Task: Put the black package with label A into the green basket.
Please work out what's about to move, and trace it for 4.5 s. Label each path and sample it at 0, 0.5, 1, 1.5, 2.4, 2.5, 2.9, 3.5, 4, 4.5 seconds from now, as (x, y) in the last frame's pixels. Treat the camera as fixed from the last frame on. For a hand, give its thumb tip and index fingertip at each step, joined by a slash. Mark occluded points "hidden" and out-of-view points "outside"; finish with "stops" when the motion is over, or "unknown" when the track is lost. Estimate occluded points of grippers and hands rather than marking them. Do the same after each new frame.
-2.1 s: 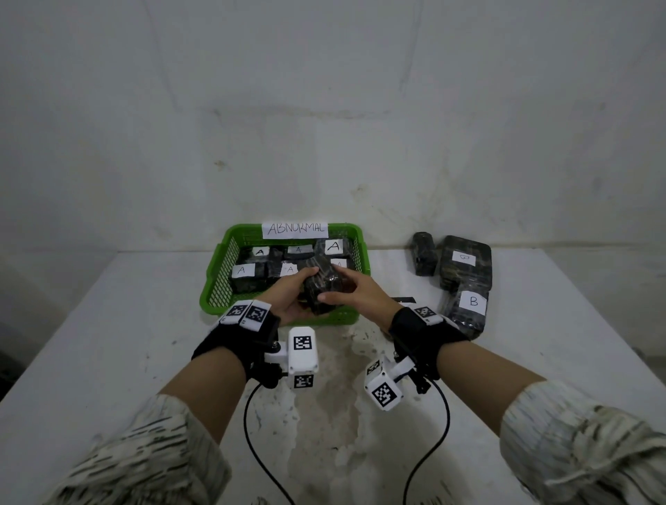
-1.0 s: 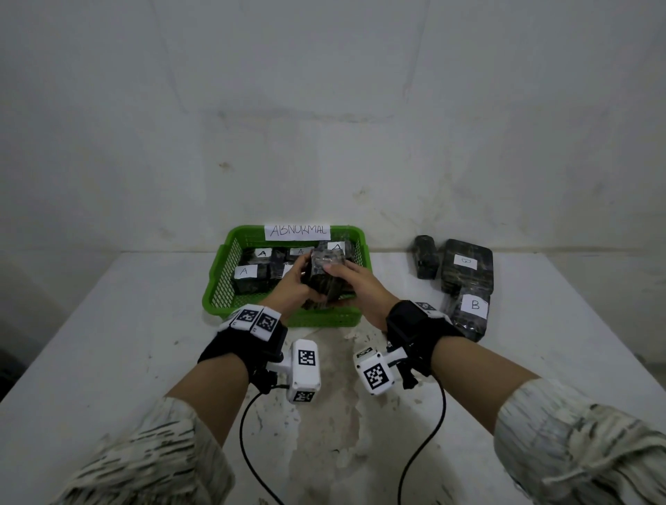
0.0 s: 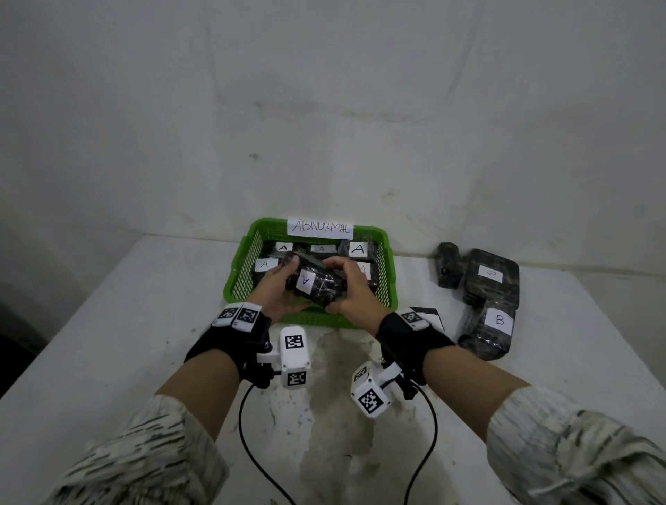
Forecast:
black package with small white label A: (315, 281) (292, 282) (278, 286) (274, 292) (268, 289) stops
black package with cream label A: (448, 264) (448, 264) (448, 264) (448, 264) (448, 254) (449, 255) (435, 259) (389, 260) (374, 270) (374, 267)
left hand: (298, 261)/(306, 269) (288, 272)/(293, 252) (235, 302)/(231, 297) (236, 300)/(224, 295) (399, 266)/(375, 246) (394, 269)/(377, 248) (398, 270)/(380, 249) (397, 239)/(388, 228) (369, 244)/(379, 241) (376, 253)/(366, 229)
right hand: (320, 316)/(314, 266) (295, 266)/(309, 251) (287, 270)/(307, 271) (289, 286)/(289, 289) (436, 272)/(447, 248) (441, 271)/(448, 248) (442, 250)/(443, 244) (411, 250)/(397, 256) (394, 242)/(370, 252) (381, 258)/(380, 241)

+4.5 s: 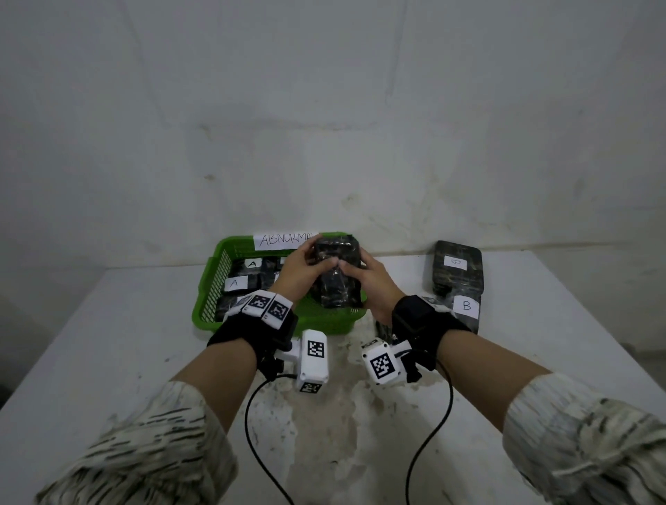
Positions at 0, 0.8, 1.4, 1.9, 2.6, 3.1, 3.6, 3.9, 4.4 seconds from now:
black package with cream label A: (337, 272) (332, 273) (332, 286) (325, 283) (322, 266) (322, 281) (336, 278) (341, 286) (317, 284)
left hand: (334, 258)/(324, 235) (330, 271)/(307, 248) (320, 255)/(320, 253) (317, 256)/(307, 248) (319, 272)/(307, 254) (314, 256)/(331, 270) (319, 255)/(337, 271) (337, 285)/(333, 262) (313, 265)/(321, 270)
right hand: (339, 262)/(337, 245) (322, 285)/(335, 252) (333, 258)/(346, 253) (322, 262)/(331, 250) (319, 285)/(340, 249) (320, 266)/(327, 244) (328, 266)/(333, 264) (359, 244)/(335, 277) (323, 269)/(324, 251)

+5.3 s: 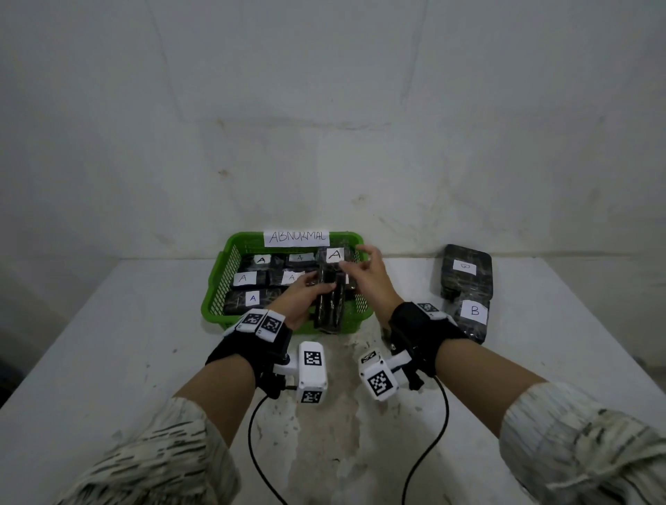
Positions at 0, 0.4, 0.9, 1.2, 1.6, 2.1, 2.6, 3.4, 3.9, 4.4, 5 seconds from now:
black package with cream label A: (330, 298) (338, 281) (330, 277) (329, 274) (321, 281) (337, 288) (334, 283) (324, 282) (316, 284) (300, 280) (308, 300)
left hand: (336, 287)/(330, 277) (339, 281)/(331, 256) (322, 268)/(327, 260) (319, 262)/(311, 249) (333, 262)/(328, 273) (332, 272)/(339, 272) (330, 272)/(328, 262) (303, 280)/(306, 264) (297, 279)/(285, 275) (292, 292)/(283, 289) (285, 313)/(278, 316)
right hand: (341, 260)/(353, 245) (340, 262)/(342, 253) (323, 280)/(335, 251) (321, 277)/(347, 245) (350, 274)/(359, 248) (343, 262)/(334, 260) (331, 277)/(332, 259) (347, 268)/(342, 275) (341, 288)/(340, 274) (297, 277)/(309, 273) (318, 301)/(317, 297)

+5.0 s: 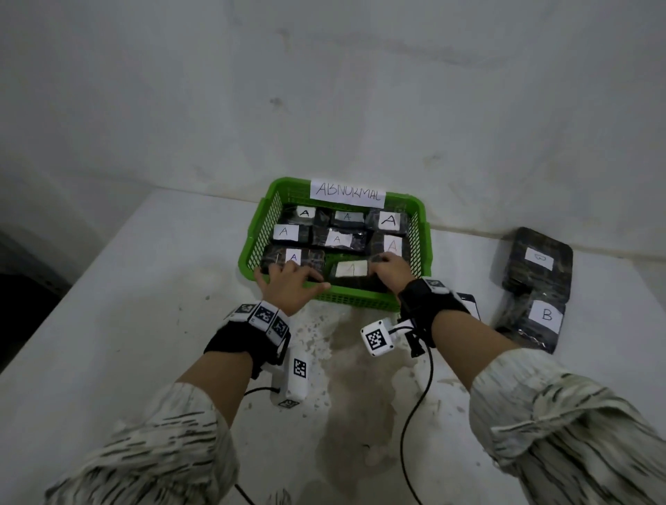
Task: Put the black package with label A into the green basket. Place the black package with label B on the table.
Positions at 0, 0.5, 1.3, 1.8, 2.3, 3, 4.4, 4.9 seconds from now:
black wrapped package with label B: (535, 320) (535, 320) (535, 320) (523, 309) (509, 298) (434, 258) (408, 247) (409, 243)
left hand: (329, 282)/(319, 282) (331, 288)/(320, 288) (329, 285)/(320, 282) (448, 297)/(428, 268) (444, 302)/(427, 264) (431, 227)/(413, 219) (405, 233)/(389, 211) (401, 254)/(392, 224)
right hand: (365, 273)/(366, 268) (381, 267)/(397, 260) (377, 259)/(380, 248) (499, 295)/(523, 280) (500, 290)/(541, 289) (467, 230)/(464, 235) (410, 240)/(413, 223) (405, 250)/(406, 229)

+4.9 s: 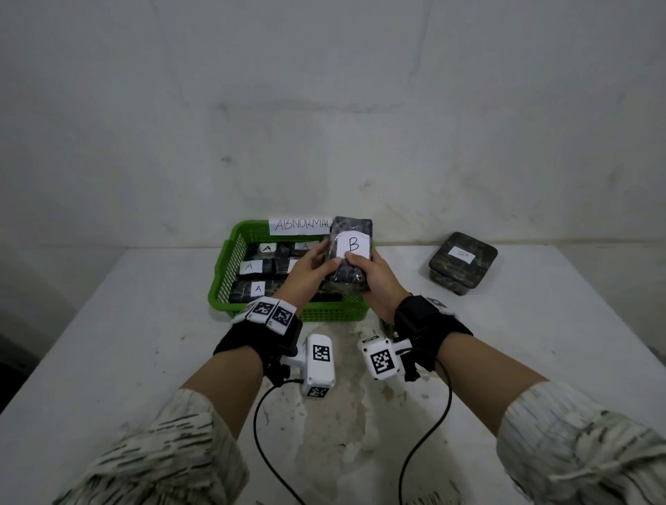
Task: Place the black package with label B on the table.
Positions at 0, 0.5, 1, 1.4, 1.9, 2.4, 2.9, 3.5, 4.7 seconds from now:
black wrapped package with label B: (350, 253) (342, 252) (326, 265) (340, 266) (345, 260) (341, 254) (341, 255) (333, 267) (343, 260)
left hand: (339, 260)/(331, 239) (331, 261)/(323, 233) (327, 236)/(299, 228) (339, 234)/(315, 226) (344, 244)/(326, 239) (337, 245)/(321, 237) (334, 250)/(326, 241) (333, 236)/(322, 231) (339, 251)/(335, 239)
right hand: (344, 257)/(345, 242) (336, 253)/(352, 233) (353, 244)/(357, 228) (349, 234)/(355, 231) (351, 235)/(365, 226) (340, 250)/(359, 233) (333, 266)/(356, 237) (343, 248)/(355, 245) (336, 242)/(362, 232)

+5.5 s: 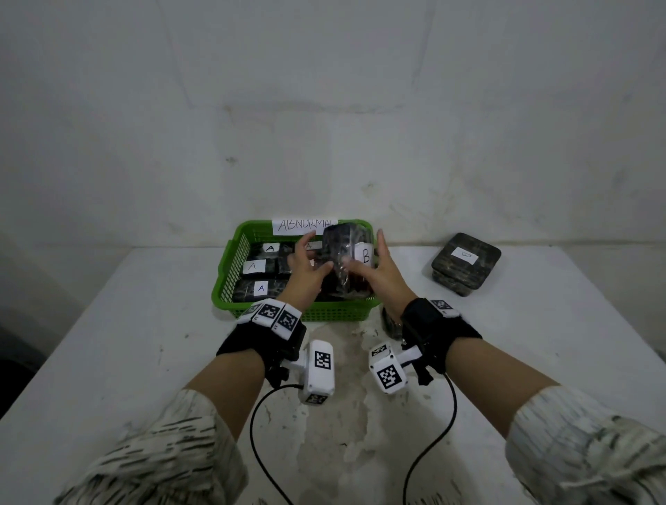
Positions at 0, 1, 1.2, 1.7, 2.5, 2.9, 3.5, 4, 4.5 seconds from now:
black wrapped package with label B: (348, 259) (343, 280) (341, 277) (344, 268) (347, 259) (345, 269) (342, 271) (342, 276) (338, 264)
left hand: (331, 261)/(319, 232) (337, 236)/(339, 241) (336, 239)/(336, 239) (339, 252)/(337, 245) (332, 254)/(327, 236) (338, 239)/(343, 236) (334, 246)/(333, 246) (330, 243)/(332, 242) (326, 242)/(338, 248)
right hand: (340, 255)/(378, 229) (350, 240)/(342, 241) (338, 251)/(340, 240) (336, 249)/(358, 232) (336, 259)/(374, 236) (334, 257)/(341, 239) (334, 268)/(336, 258) (344, 249)/(337, 258) (350, 242)/(362, 233)

